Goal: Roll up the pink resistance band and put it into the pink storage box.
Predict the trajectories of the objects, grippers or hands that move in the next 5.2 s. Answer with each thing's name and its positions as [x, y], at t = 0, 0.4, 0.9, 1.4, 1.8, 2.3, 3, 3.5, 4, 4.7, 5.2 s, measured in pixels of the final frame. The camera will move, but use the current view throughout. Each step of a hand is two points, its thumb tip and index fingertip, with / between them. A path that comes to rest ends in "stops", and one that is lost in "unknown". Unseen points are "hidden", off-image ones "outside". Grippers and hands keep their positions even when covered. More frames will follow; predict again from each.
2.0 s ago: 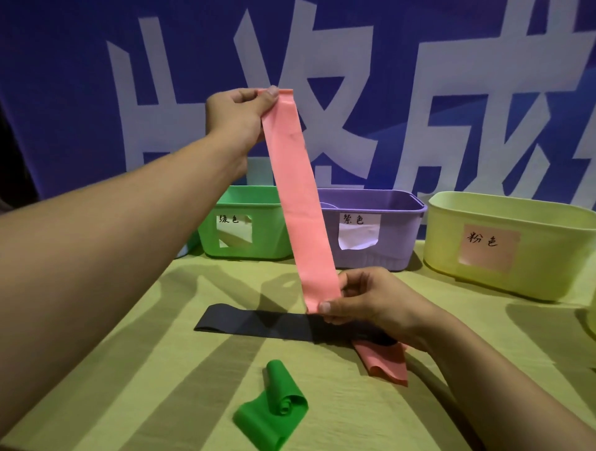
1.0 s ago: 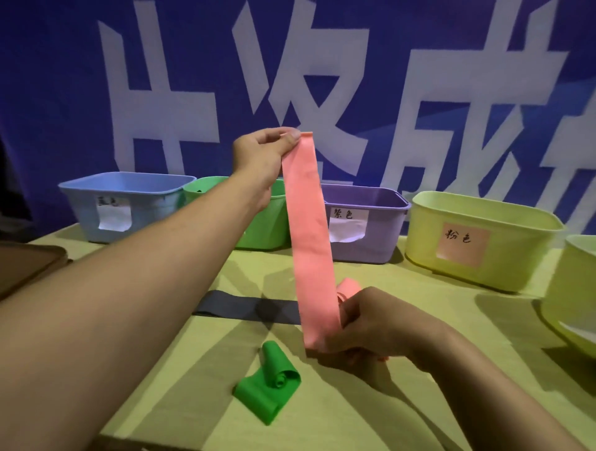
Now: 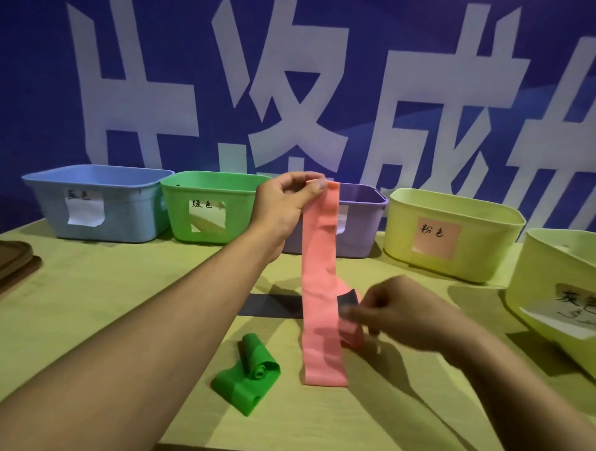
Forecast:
pink resistance band: [319, 284] [321, 299] [321, 308] [321, 309] [321, 309] stops
left hand: [323, 185]/[322, 179] [324, 214]/[326, 208] [326, 231]/[325, 222] [322, 231]/[324, 222] [322, 223]/[324, 231] [320, 224]/[320, 230] [323, 235]/[320, 231] [317, 232]/[316, 230] [315, 226]/[315, 242] [318, 229]/[320, 241] [319, 235]/[321, 240]
right hand: [336, 310]/[361, 334] [337, 203]/[326, 211] [336, 220]/[327, 229] [333, 230]/[331, 223] [329, 236]/[327, 230] [334, 226]/[330, 220] [333, 228]/[323, 242] [328, 236]/[320, 235] [325, 238]/[319, 228] [328, 236]/[323, 226] [334, 224]/[321, 240]

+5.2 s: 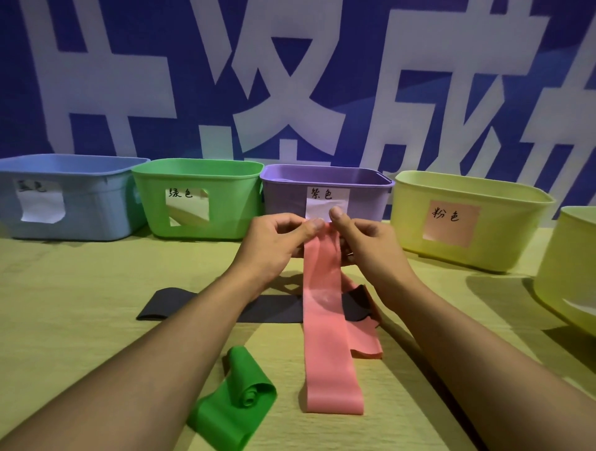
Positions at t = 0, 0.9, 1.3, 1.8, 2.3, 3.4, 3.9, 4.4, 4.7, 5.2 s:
pink resistance band: [325, 316] [325, 315] [324, 316] [327, 315] [324, 307] [319, 294] [324, 292] [329, 284] [323, 281] [314, 275]
left hand: [319, 222]/[321, 228] [318, 217]/[322, 227] [316, 216]/[320, 229] [318, 229]/[320, 224] [319, 240]/[318, 224] [319, 218]/[320, 235] [323, 233]/[321, 232] [321, 242]/[318, 227] [321, 219]/[324, 227] [319, 209]/[325, 237]
right hand: [336, 208]/[321, 228] [328, 224]/[324, 218] [329, 219]/[321, 218] [335, 208]/[320, 232] [327, 223]/[321, 233] [336, 212]/[320, 224] [331, 214]/[321, 239] [327, 224]/[321, 234] [325, 229]/[320, 225] [320, 233]/[316, 223]

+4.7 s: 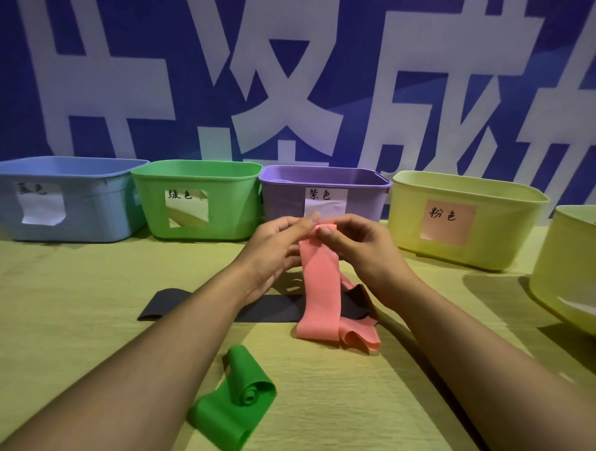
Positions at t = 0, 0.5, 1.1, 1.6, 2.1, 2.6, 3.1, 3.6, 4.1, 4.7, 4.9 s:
pink resistance band: [321, 281] [312, 275] [328, 269] [329, 262] [312, 251] [312, 251] [327, 252] [325, 250] [320, 244] [318, 234] [319, 233]
left hand: [319, 219]/[322, 227] [316, 210]/[323, 237] [326, 228]/[331, 235] [327, 240]/[325, 233] [316, 200]/[325, 238] [321, 209]/[326, 229] [330, 236]/[332, 238] [326, 239]/[330, 234] [323, 246]/[326, 229] [314, 210]/[318, 244] [315, 212]/[314, 245]
right hand: [323, 229]/[318, 225] [319, 233]/[314, 223] [339, 205]/[322, 247] [327, 214]/[317, 238] [320, 224]/[318, 233] [323, 218]/[315, 230] [336, 206]/[321, 245] [331, 211]/[324, 240] [329, 216]/[318, 237] [316, 232]/[315, 238] [315, 235]/[316, 237]

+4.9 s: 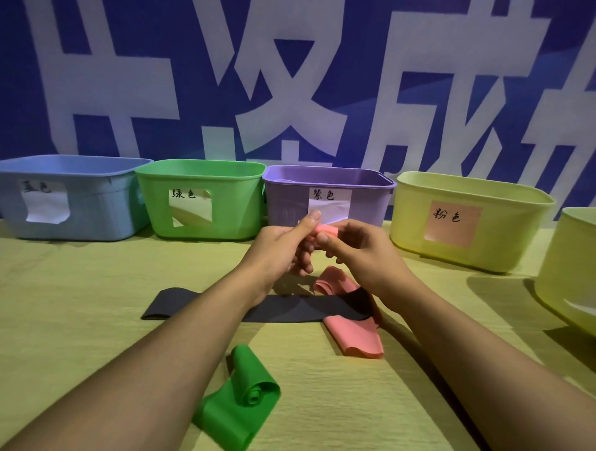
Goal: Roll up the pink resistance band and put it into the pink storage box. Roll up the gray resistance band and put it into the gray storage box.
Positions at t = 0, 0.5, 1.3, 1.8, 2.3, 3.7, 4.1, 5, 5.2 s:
pink resistance band: [323, 233] [327, 230] [321, 222] [324, 210] [355, 174] hidden hidden hidden hidden
left hand: [319, 212]/[318, 246] [323, 223]/[332, 240] [328, 215]/[325, 236] [323, 216]/[325, 214] [354, 170]/[357, 168] [369, 165]/[366, 163] [325, 222]/[325, 220] [346, 290]/[338, 280] [345, 271]/[338, 260]
right hand: [320, 236]/[320, 238] [338, 209]/[319, 243] [336, 209]/[321, 244] [337, 206]/[314, 236] [376, 207]/[365, 234] [349, 231]/[357, 220] [329, 236]/[334, 230] [341, 275]/[354, 273] [333, 244]/[340, 246]

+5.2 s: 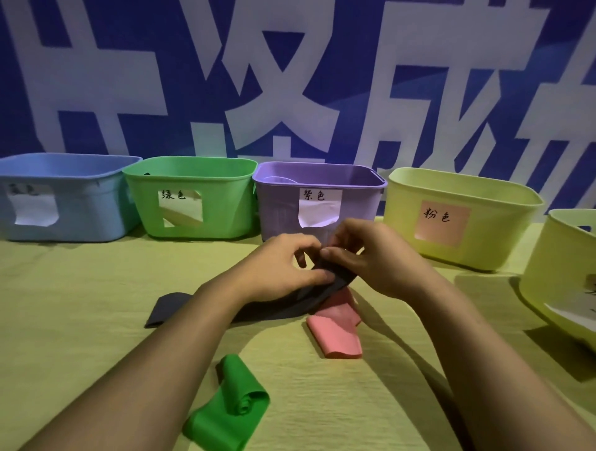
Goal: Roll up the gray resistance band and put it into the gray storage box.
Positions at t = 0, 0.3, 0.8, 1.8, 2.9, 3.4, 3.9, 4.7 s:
gray resistance band: [264, 310] [272, 299] [283, 268] [297, 193] [313, 297] [317, 308] stops
left hand: [333, 275]/[327, 264] [329, 248]/[331, 242] [309, 198]/[308, 182] [293, 72]/[285, 67] [301, 207]/[299, 196] [325, 225]/[322, 211] [326, 235]/[323, 221] [312, 225]/[317, 216]
right hand: [321, 249]/[328, 250] [334, 210]/[330, 203] [292, 255]/[290, 249] [304, 263]/[304, 262] [332, 207]/[323, 215] [346, 195]/[329, 205] [328, 215]/[323, 213] [326, 223]/[322, 211]

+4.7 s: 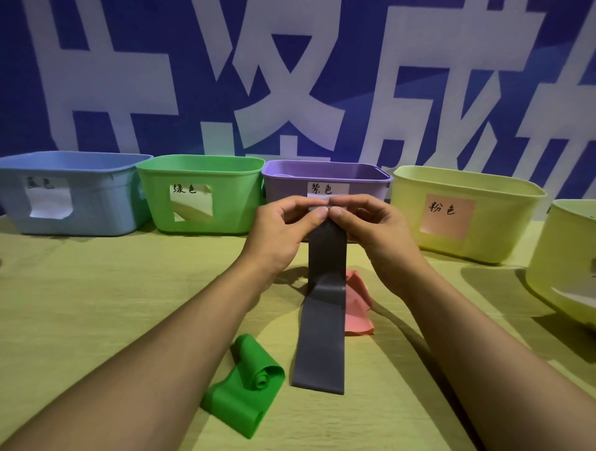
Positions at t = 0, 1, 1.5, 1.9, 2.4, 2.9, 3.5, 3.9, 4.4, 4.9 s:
left hand: [322, 213]/[326, 204] [326, 226]/[327, 207] [322, 207]/[323, 223] [325, 219]/[326, 214] [329, 222]/[327, 208] [344, 237]/[342, 235] [341, 235]/[339, 229] [337, 219]/[337, 223] [323, 208]/[335, 224] [330, 214]/[339, 226]
right hand: [336, 210]/[331, 200] [336, 215]/[331, 209] [334, 220]/[330, 208] [350, 197]/[333, 227] [339, 205]/[327, 223] [349, 197]/[336, 212] [336, 214]/[331, 208] [334, 220]/[330, 204] [338, 211]/[328, 205] [341, 200]/[332, 229]

